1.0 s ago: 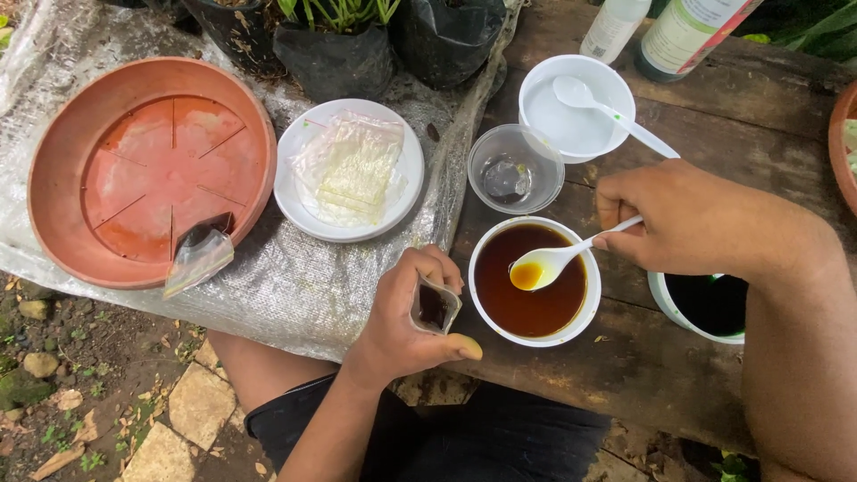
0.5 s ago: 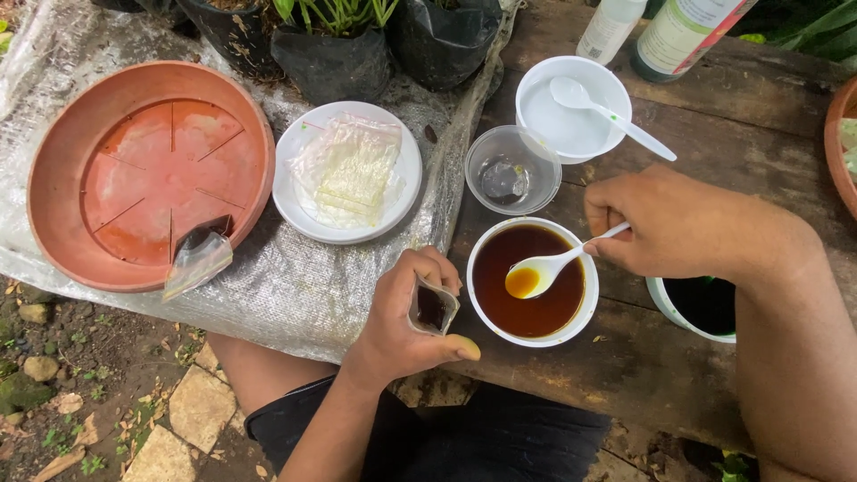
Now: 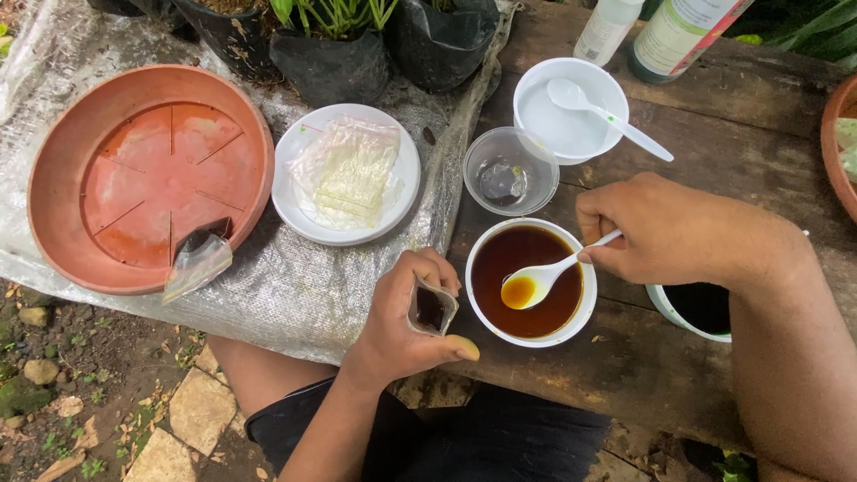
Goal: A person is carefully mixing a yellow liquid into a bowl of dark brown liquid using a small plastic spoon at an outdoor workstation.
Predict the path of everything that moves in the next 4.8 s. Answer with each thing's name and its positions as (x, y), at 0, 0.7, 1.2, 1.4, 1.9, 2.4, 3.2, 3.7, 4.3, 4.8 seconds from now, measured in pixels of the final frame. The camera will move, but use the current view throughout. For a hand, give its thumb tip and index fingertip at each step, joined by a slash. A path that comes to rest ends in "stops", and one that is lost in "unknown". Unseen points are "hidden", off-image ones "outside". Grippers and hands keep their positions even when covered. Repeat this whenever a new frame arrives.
white plastic spoon: (560, 266) (574, 247) (518, 271) (511, 272) (503, 288) (508, 272) (575, 304) (563, 308) (564, 312) (578, 312)
small clear plastic pouch: (431, 308) (430, 308) (437, 318) (435, 320) (434, 313) (435, 317) (435, 310) (437, 305) (439, 301) (443, 291)
left hand: (469, 363)/(436, 295) (469, 361)/(437, 292) (479, 360)/(450, 283) (478, 359)/(449, 282) (472, 358)/(445, 289) (475, 360)/(447, 290) (483, 333)/(427, 302) (479, 324)/(430, 298) (484, 315)/(437, 289) (486, 299)/(439, 274)
right hand: (588, 255)/(615, 255) (608, 244)/(633, 237) (561, 270)/(582, 264) (553, 276)/(569, 265) (550, 294)/(558, 272) (557, 275)/(558, 266) (600, 338)/(602, 333) (614, 330)/(602, 318) (613, 331)/(589, 314) (624, 326)/(599, 309)

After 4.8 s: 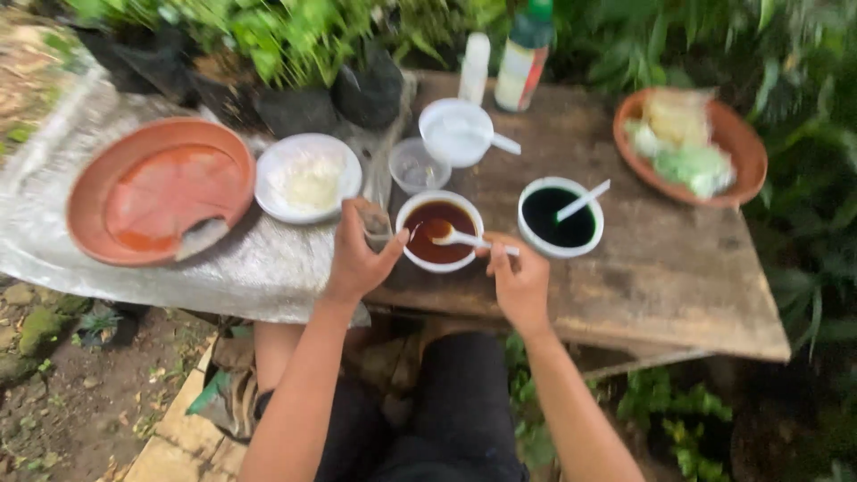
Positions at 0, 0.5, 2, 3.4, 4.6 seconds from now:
white plastic spoon: (470, 240) (463, 236) (465, 236) (431, 231) (469, 228)
left hand: (405, 228)/(373, 218) (387, 225)/(364, 222) (396, 232)/(374, 226) (402, 249)/(383, 223) (401, 242)/(381, 230)
right hand: (498, 242)/(483, 237) (497, 243)/(483, 233) (499, 243)/(484, 237) (472, 241)/(456, 237) (499, 239)/(488, 230)

